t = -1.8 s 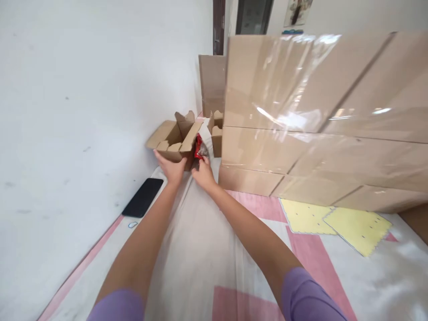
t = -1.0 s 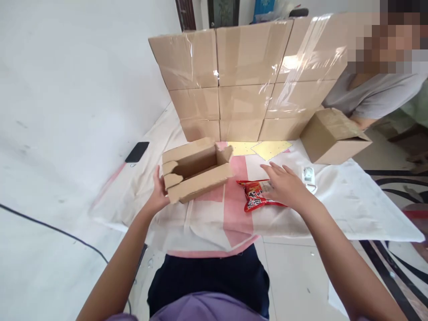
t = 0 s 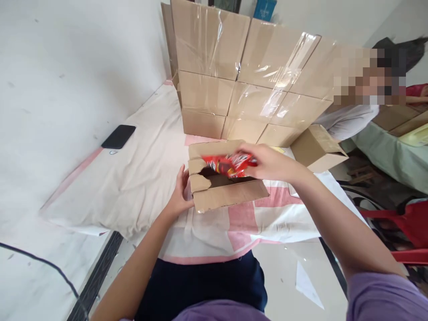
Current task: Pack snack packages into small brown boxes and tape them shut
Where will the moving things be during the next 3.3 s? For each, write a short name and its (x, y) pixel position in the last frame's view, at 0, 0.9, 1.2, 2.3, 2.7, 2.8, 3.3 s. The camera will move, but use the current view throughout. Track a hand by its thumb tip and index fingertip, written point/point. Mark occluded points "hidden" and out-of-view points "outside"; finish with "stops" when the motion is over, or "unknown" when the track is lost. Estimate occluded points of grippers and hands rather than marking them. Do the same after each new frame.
long brown cardboard box: (226, 177) (215, 179) (213, 178) (222, 184) (226, 178) (232, 176) (222, 182)
red snack package: (231, 164) (218, 185) (220, 185) (231, 184) (234, 180) (242, 182) hidden
left hand: (203, 203)/(182, 164) (200, 198)/(185, 164) (196, 196)/(183, 166) (202, 196)/(190, 167) (205, 186)/(191, 155) unknown
right hand: (238, 171)/(235, 163) (211, 183)/(213, 184) (185, 189)/(206, 191) (280, 182)/(255, 184) (277, 183)/(263, 168) (278, 183)/(264, 165) (272, 178)/(265, 165)

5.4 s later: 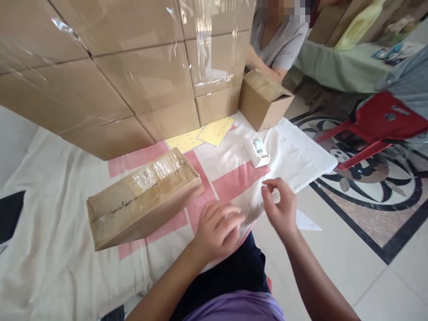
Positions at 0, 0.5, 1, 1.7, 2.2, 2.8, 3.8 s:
left hand: (233, 222)/(239, 218) (260, 143)/(263, 136) (262, 150)/(259, 134) (268, 164)/(261, 135) (265, 165)/(261, 135) (278, 162)/(284, 154) unknown
right hand: (263, 185)/(261, 184) (268, 153)/(268, 157) (260, 151)/(260, 156) (269, 153)/(269, 158) (261, 164)/(262, 169) (267, 184)/(265, 189) (163, 225)/(157, 197)

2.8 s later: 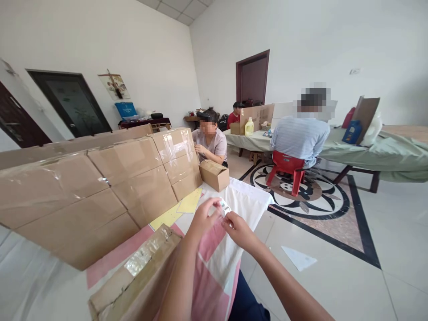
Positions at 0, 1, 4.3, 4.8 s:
long brown cardboard box: (137, 276) (137, 276) (229, 186) (237, 177)
right hand: (225, 225)/(224, 229) (163, 277)/(156, 260) (235, 191)/(244, 182) (169, 218)/(169, 205)

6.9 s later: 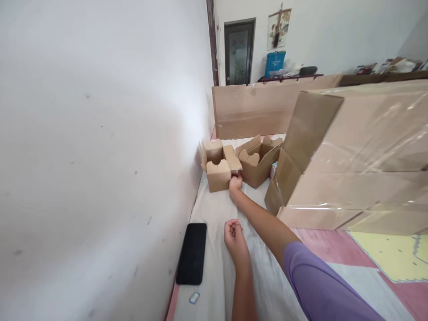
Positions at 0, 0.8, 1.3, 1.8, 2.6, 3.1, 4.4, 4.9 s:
small brown cardboard box: (219, 167) (219, 167) (219, 167) (219, 167) (219, 167) (212, 154) hidden hidden
white patterned snack package: hidden hidden hidden hidden (222, 170) (219, 166) outside hidden
left hand: (237, 223)/(237, 223) (236, 222)/(236, 223) (241, 221)/(243, 225) (243, 221)/(246, 226) (204, 212)/(201, 212) (214, 167)/(193, 162) unknown
right hand: (226, 168)/(230, 165) (230, 162)/(239, 160) (228, 163)/(233, 161) (228, 163)/(231, 160) (228, 173)/(225, 167) (221, 170)/(219, 166) unknown

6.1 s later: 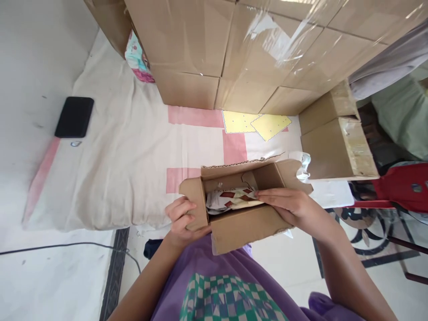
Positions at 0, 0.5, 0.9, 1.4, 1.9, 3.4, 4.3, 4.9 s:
small brown cardboard box: (241, 202) (257, 199) (249, 189) (250, 183) hidden (255, 156) stops
white patterned snack package: (233, 199) (248, 195) hidden hidden hidden hidden hidden hidden
left hand: (214, 224)/(192, 220) (212, 219)/(211, 214) (205, 190)/(203, 175) unknown
right hand: (270, 202)/(252, 200) (334, 210)/(323, 176) (285, 199)/(305, 176) (279, 185)/(270, 179) (306, 178)/(313, 165) (307, 169)/(303, 175) (312, 170)/(306, 175) (310, 174)/(304, 177)

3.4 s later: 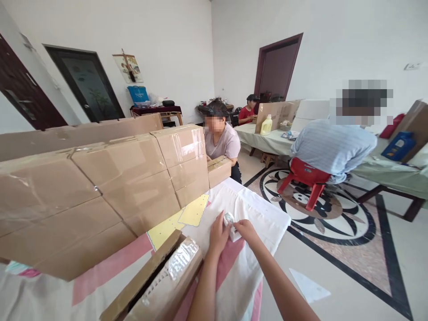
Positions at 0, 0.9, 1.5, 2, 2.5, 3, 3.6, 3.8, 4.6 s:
left hand: (229, 223)/(224, 210) (234, 235)/(225, 212) (235, 235)/(226, 212) (235, 236)/(227, 212) (237, 236)/(226, 212) (237, 236)/(226, 212) (239, 235)/(226, 212) (238, 236)/(226, 212) (247, 252)/(253, 243)
right hand: (235, 223)/(235, 231) (236, 223)/(235, 231) (237, 227)/(236, 234) (238, 228)/(235, 236) (235, 232)/(240, 245) (235, 231)/(241, 245) (237, 236)/(242, 247) (237, 236)/(242, 248) (246, 252)/(249, 268)

